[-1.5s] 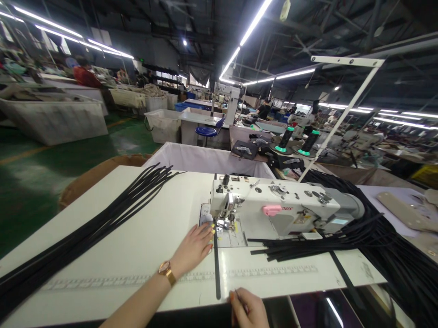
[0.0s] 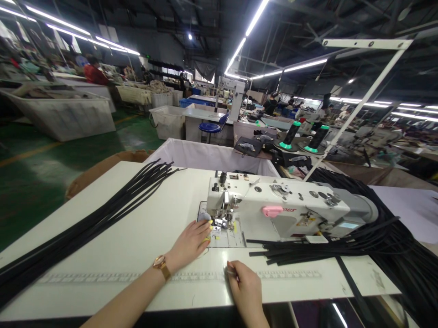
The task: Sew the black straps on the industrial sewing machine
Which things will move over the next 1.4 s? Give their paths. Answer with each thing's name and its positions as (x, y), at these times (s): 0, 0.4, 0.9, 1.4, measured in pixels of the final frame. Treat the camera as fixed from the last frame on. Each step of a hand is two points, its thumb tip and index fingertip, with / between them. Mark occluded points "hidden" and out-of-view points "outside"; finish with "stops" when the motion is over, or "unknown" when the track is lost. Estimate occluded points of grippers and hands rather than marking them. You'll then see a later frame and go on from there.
long black strap: (211, 221) (209, 217) (207, 183) (195, 187)
left hand: (209, 240)/(214, 229) (206, 217)/(211, 216) (213, 214)/(213, 210) (209, 218)/(209, 218)

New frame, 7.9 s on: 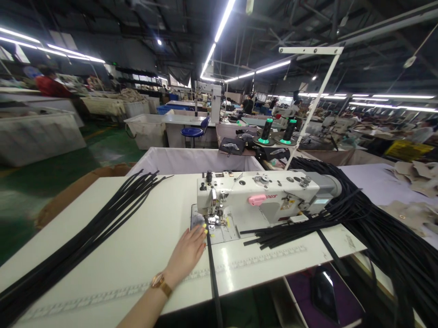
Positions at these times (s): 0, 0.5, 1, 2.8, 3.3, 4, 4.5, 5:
long black strap: (212, 272) (212, 274) (209, 266) (205, 224) (205, 221) hidden hidden hidden
long black strap: hidden hidden hidden hidden hidden (213, 261) (208, 243) (208, 244)
small thread snips: hidden hidden hidden hidden hidden (227, 284) (216, 246) (214, 240)

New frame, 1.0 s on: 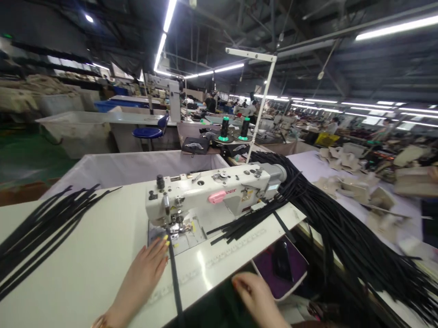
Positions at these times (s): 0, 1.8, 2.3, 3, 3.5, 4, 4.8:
long black strap: (174, 278) (166, 234) (165, 231) hidden hidden hidden hidden
long black strap: hidden hidden hidden (177, 272) (170, 254) stops
small thread snips: hidden hidden hidden (191, 290) (178, 255) (176, 249) (176, 250)
left hand: (167, 259)/(168, 245) (165, 255)/(170, 240) (165, 249)/(170, 237) (165, 249)/(170, 236) (158, 250)/(166, 238) (162, 250)/(169, 239) (161, 251)/(169, 240)

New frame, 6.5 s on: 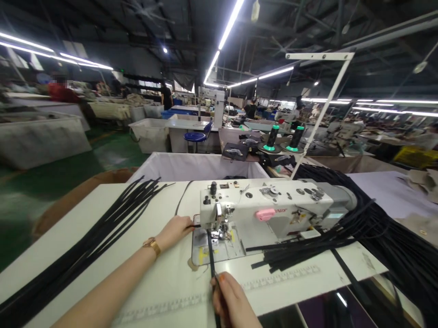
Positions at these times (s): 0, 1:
long black strap: (211, 260) (215, 305)
small thread snips: (220, 291) (194, 241)
left hand: (194, 227)/(194, 230) (187, 232)/(190, 233)
right hand: (220, 276)/(212, 285) (193, 231)/(193, 236)

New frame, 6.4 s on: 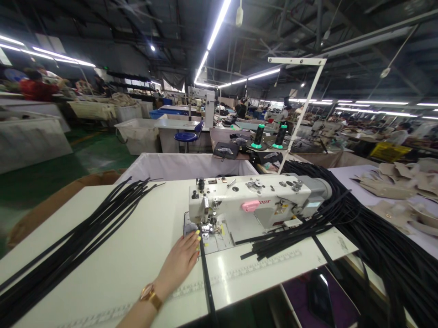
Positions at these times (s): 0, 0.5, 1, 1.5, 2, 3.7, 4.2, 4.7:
long black strap: (206, 276) (205, 277) (204, 273) (201, 252) (200, 238) (179, 195) (172, 202) (176, 207)
small thread snips: hidden hidden (232, 310) (220, 276) stops
left hand: (199, 252)/(203, 238) (198, 251)/(202, 238) (198, 251)/(203, 238) (197, 251)/(202, 238) (197, 251)/(202, 237) (194, 225)/(194, 224) (193, 234)/(194, 236) (192, 244)/(198, 245)

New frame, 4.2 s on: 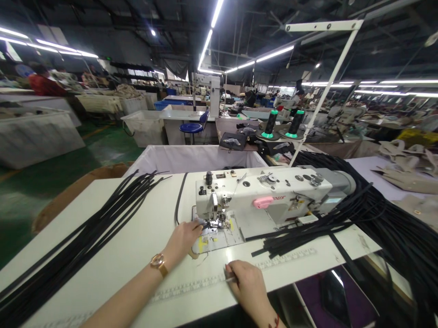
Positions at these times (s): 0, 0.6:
left hand: (201, 229)/(203, 231) (201, 239)/(207, 240)

